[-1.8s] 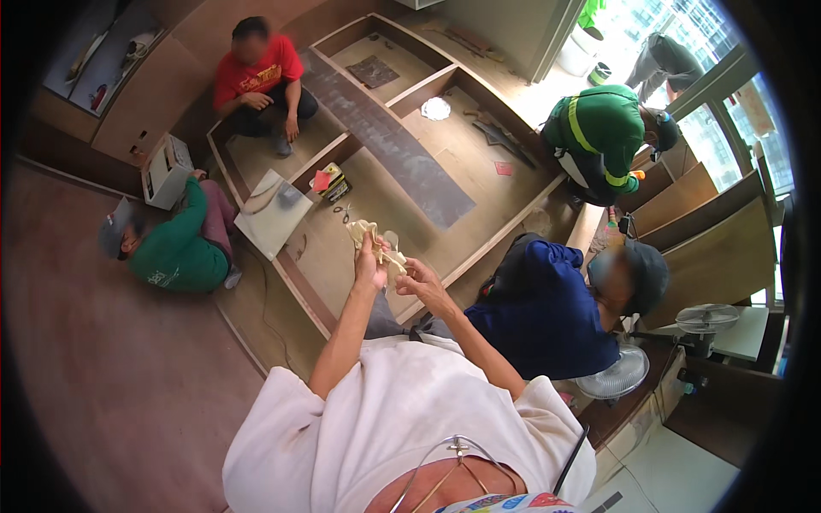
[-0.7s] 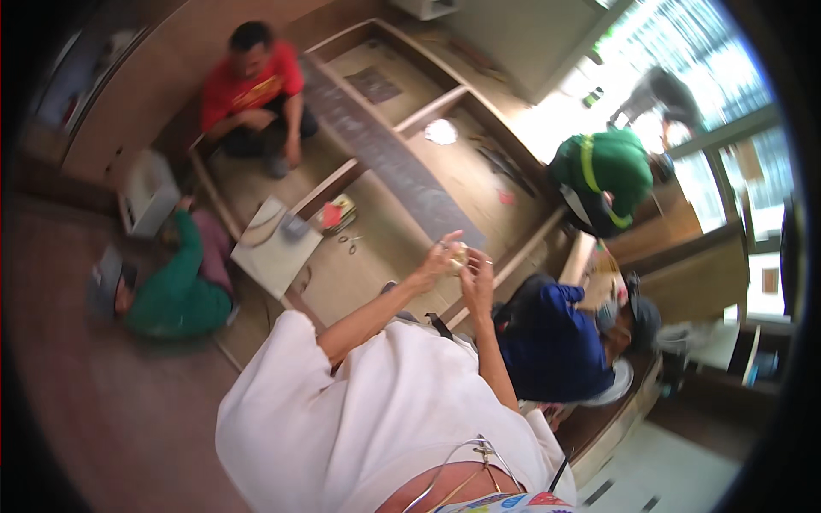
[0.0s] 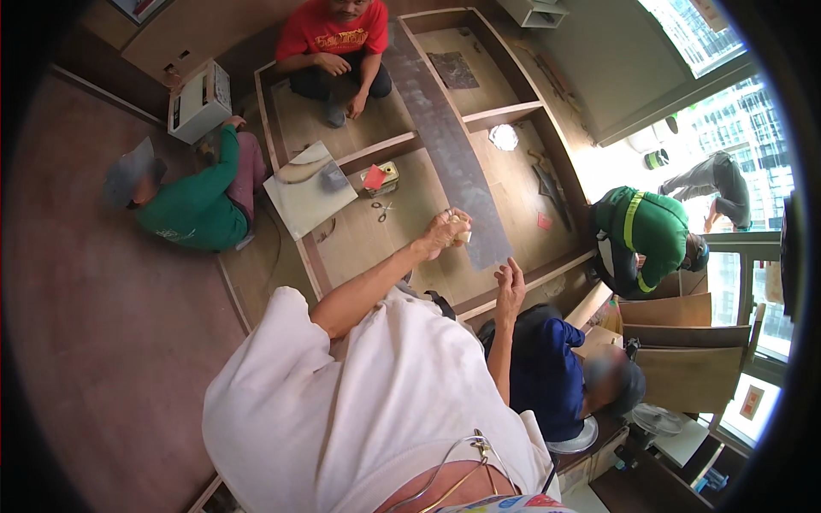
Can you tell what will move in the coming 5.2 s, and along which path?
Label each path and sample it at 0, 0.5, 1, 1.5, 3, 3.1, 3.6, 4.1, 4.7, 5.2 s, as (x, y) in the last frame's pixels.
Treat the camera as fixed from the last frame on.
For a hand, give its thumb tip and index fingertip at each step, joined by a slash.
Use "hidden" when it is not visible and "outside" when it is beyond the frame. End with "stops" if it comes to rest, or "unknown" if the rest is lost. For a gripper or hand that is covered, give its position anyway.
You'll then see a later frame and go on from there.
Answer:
crumpled beige masking tape: (462, 233) (466, 257) (468, 254) (504, 280) hidden hidden hidden hidden hidden hidden
left hand: (468, 225)/(467, 220) (475, 242)/(474, 249) (474, 247)/(473, 227) (507, 244)/(521, 255) (373, 305)/(369, 295) (375, 300)/(371, 290) (420, 267)/(416, 260) (441, 266)/(433, 262) (453, 240)/(447, 240) (382, 304)/(375, 309)
right hand: (508, 268)/(508, 258) (494, 261)/(499, 249) (491, 254)/(497, 243) (495, 281)/(512, 274) (466, 400)/(475, 398) (475, 404)/(481, 403) (477, 382)/(485, 381) (530, 347)/(533, 344) (566, 305)/(568, 304) (545, 294)/(547, 285)

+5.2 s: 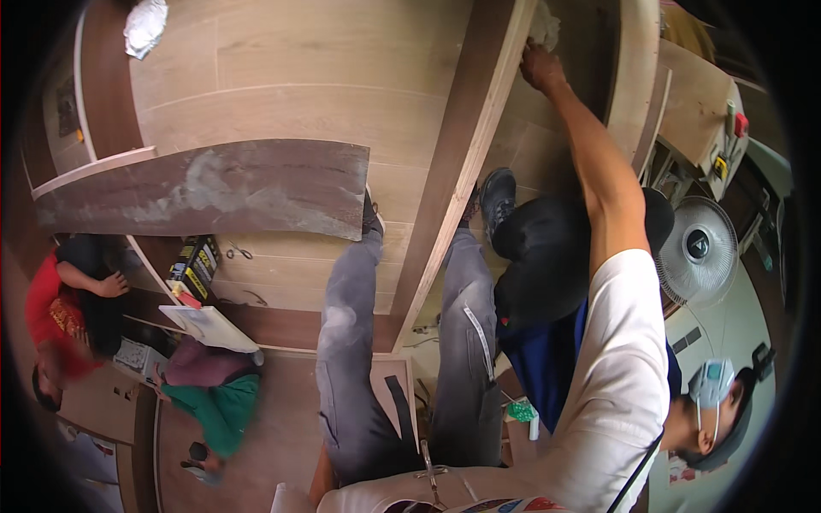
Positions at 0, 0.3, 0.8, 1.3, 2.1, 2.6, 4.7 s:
left hand: (337, 403)/(342, 398) (347, 415)/(352, 410) (320, 390)/(325, 382) (304, 388)/(314, 359) (324, 470)/(322, 438) (369, 407)/(365, 392) (534, 384)/(534, 372)
right hand: (525, 60)/(513, 40) (548, 73)/(551, 48) (540, 75)/(551, 61) (472, 384)/(479, 354) (533, 407)/(512, 398) (471, 414)/(470, 399) (497, 408)/(497, 401)

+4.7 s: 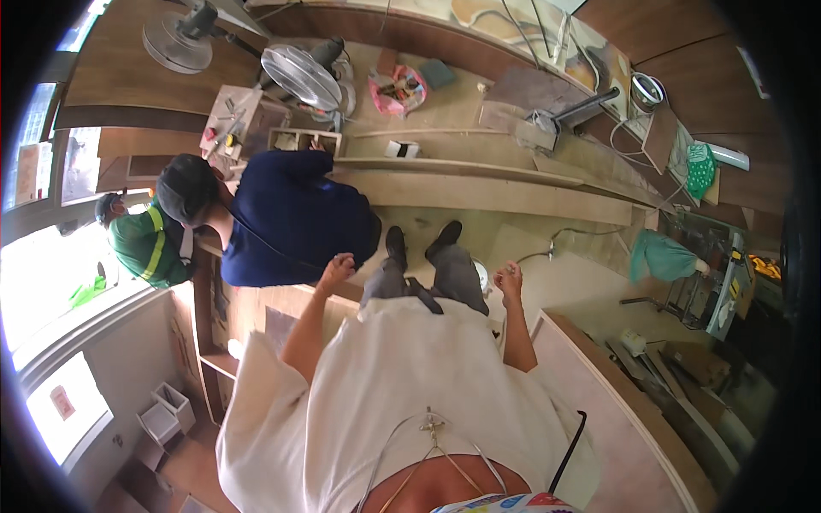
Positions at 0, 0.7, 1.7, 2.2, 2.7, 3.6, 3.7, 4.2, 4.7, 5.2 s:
left hand: (350, 262)/(351, 257) (386, 202)/(385, 201) (336, 77)/(334, 83) (364, 101)/(359, 108) (296, 40)/(291, 48) (299, 19)/(301, 31) (338, 14)/(343, 25) outside (318, 30)/(322, 36) (323, 29)/(328, 35)
right hand: (497, 266)/(502, 260) (542, 224)/(544, 218) outside outside unknown

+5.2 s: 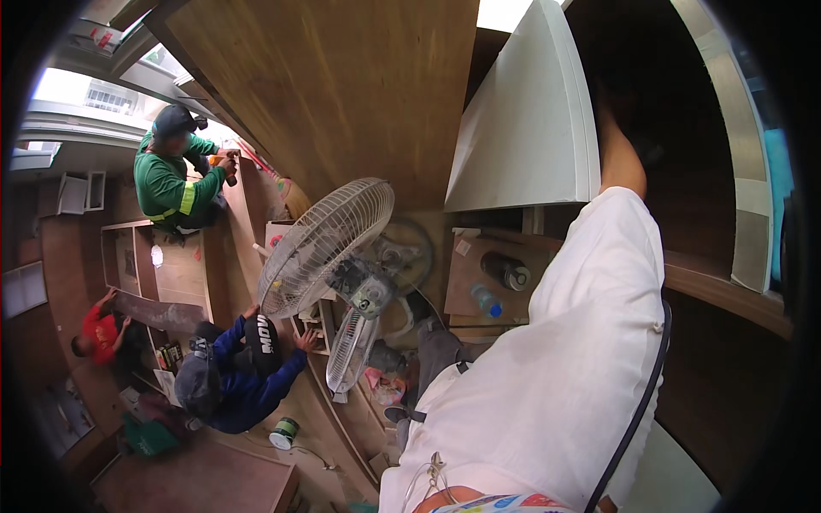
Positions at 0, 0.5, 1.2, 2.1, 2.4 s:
dark container: hidden hidden (626, 95) (643, 48) (647, 35)
left hand: (361, 438)/(360, 435) (359, 435)/(359, 432) (355, 433)/(354, 430) (401, 448)/(399, 445) (370, 423)/(368, 418)
right hand: (590, 59)/(611, 64) (586, 56)/(612, 62) (585, 56)/(618, 64) (609, 42)/(642, 61) (587, 25)/(641, 53)

